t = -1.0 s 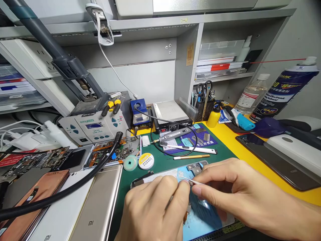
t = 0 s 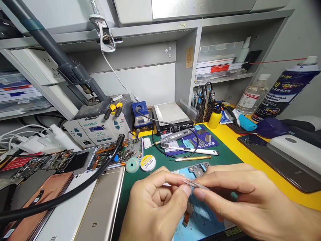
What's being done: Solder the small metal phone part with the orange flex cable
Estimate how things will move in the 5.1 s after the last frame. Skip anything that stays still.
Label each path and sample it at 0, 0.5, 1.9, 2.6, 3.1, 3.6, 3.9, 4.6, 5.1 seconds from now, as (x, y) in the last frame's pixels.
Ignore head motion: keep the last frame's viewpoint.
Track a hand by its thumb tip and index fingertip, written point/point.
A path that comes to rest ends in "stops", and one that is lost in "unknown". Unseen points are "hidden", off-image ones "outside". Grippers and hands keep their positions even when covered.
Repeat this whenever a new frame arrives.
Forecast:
metal tweezers: (198, 185) (198, 185) (198, 183) (197, 188) (197, 179) (197, 171) (198, 170) (198, 172) (198, 173)
left hand: (195, 185)/(194, 190) (201, 185)/(195, 188) (197, 180)/(190, 186) (191, 178)/(186, 189) (180, 166)/(177, 181) (172, 163)/(177, 174) (161, 167)/(178, 177) (160, 180)/(144, 211) (167, 193)/(154, 220)
right hand: (196, 194)/(194, 205) (199, 193)/(192, 198) (200, 188)/(189, 188) (200, 191)/(189, 187) (198, 184)/(192, 191) (192, 182)/(193, 191) (192, 180)/(193, 190) (193, 185)/(196, 194) (192, 185)/(195, 194)

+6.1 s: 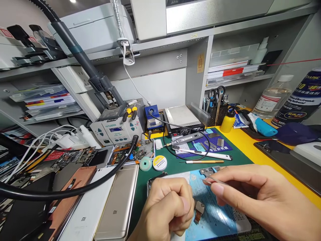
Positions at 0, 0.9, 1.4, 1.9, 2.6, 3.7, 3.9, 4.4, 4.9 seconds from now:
metal tweezers: (212, 180) (220, 176) (213, 175) (216, 178) (215, 200) (211, 197) (210, 195) (208, 195) hidden
small metal phone part with orange flex cable: (199, 210) (199, 210) (199, 210) (197, 206) (195, 206) (198, 203) (197, 201) (196, 199) (192, 195)
left hand: (191, 203)/(178, 217) (184, 182)/(173, 207) (183, 182)/(178, 209) (193, 214)/(197, 203) (191, 211)/(194, 206) (192, 209)/(198, 204) (192, 207)/(199, 199) (194, 201)/(197, 197) (190, 196)/(195, 190)
right hand: (208, 189)/(204, 193) (210, 183)/(209, 191) (212, 182)/(224, 202) (217, 183)/(218, 189) (218, 206)/(206, 198) (211, 198)/(216, 213) (209, 196)/(213, 211) (208, 198)/(217, 211) unknown

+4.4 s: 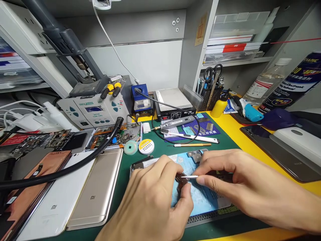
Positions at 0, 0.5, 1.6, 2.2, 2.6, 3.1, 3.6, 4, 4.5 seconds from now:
metal tweezers: (195, 177) hidden (191, 172) (208, 171) (198, 177) (201, 187) (203, 190) (204, 185) (198, 169)
small metal phone part with orange flex cable: (182, 181) (178, 177) (178, 177) (183, 180) (182, 179) (183, 188) (184, 187) (184, 186) hidden
left hand: (179, 183)/(183, 179) (176, 178)/(181, 172) (176, 176)/(183, 172) (181, 184)/(189, 177) (183, 182)/(191, 170) (183, 187)/(197, 193) (183, 190)/(199, 194) (184, 187)/(198, 186) (194, 178)/(189, 183)

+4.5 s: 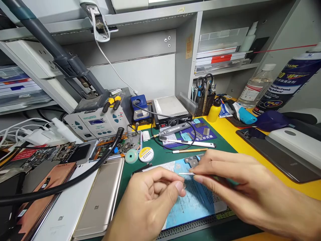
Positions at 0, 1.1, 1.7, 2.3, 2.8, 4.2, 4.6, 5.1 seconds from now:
metal tweezers: (192, 174) (189, 178) (188, 178) (193, 185) (194, 189) (195, 197) (192, 192) (193, 185)
left hand: (187, 183)/(185, 189) (189, 183)/(188, 183) (186, 182)/(188, 183) (183, 188)/(190, 194) (185, 193)/(195, 198) (182, 197)/(197, 210) (180, 192)/(191, 203) (175, 192)/(186, 195)
right hand: (200, 177)/(193, 183) (203, 184)/(192, 187) (206, 181)/(191, 183) (206, 186)/(197, 192) (208, 193)/(202, 200) (211, 206)/(209, 218) (202, 194)/(195, 196) (204, 189)/(197, 193)

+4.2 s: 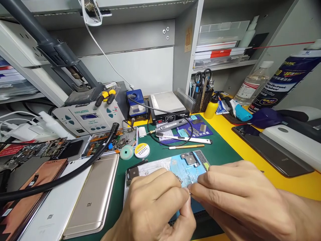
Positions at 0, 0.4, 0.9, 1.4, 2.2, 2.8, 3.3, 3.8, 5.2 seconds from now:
metal tweezers: (191, 192) (187, 188) (189, 181) (188, 181) (190, 187) (189, 180) (194, 168) (191, 170) (190, 185)
small metal phone part with orange flex cable: hidden hidden hidden hidden (175, 184) (175, 184) (175, 184) (175, 184) (168, 182)
left hand: (178, 193)/(193, 206) (175, 188)/(186, 198) (170, 187)/(182, 191) (169, 185)/(179, 185) (173, 187)/(182, 196) (166, 175)/(171, 189) (173, 163)/(166, 180) (168, 163)/(174, 177) (193, 184)/(188, 186)
right hand: (206, 201)/(204, 212) (198, 189)/(190, 192) (201, 184)/(193, 189) (203, 183)/(192, 180) (201, 187)/(190, 187) (204, 179)/(192, 179) (186, 180)/(188, 179) (192, 171)/(199, 195) (193, 197)/(186, 201)

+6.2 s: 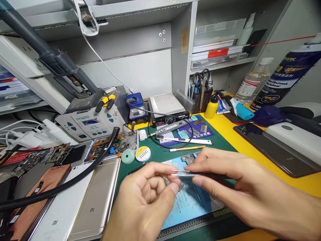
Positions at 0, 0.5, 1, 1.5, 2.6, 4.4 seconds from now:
metal tweezers: (196, 174) (197, 147) (194, 151) (190, 155) (190, 161) (195, 170)
left hand: (184, 181)/(179, 176) (173, 188)/(180, 184) (175, 198)/(186, 197) (187, 221)/(192, 218) (180, 165)/(184, 173) unknown
right hand: (192, 180)/(184, 181) (196, 156)/(189, 148) (193, 162)/(187, 153) (189, 163)/(184, 160) (192, 167)/(180, 162) (197, 173)/(194, 185)

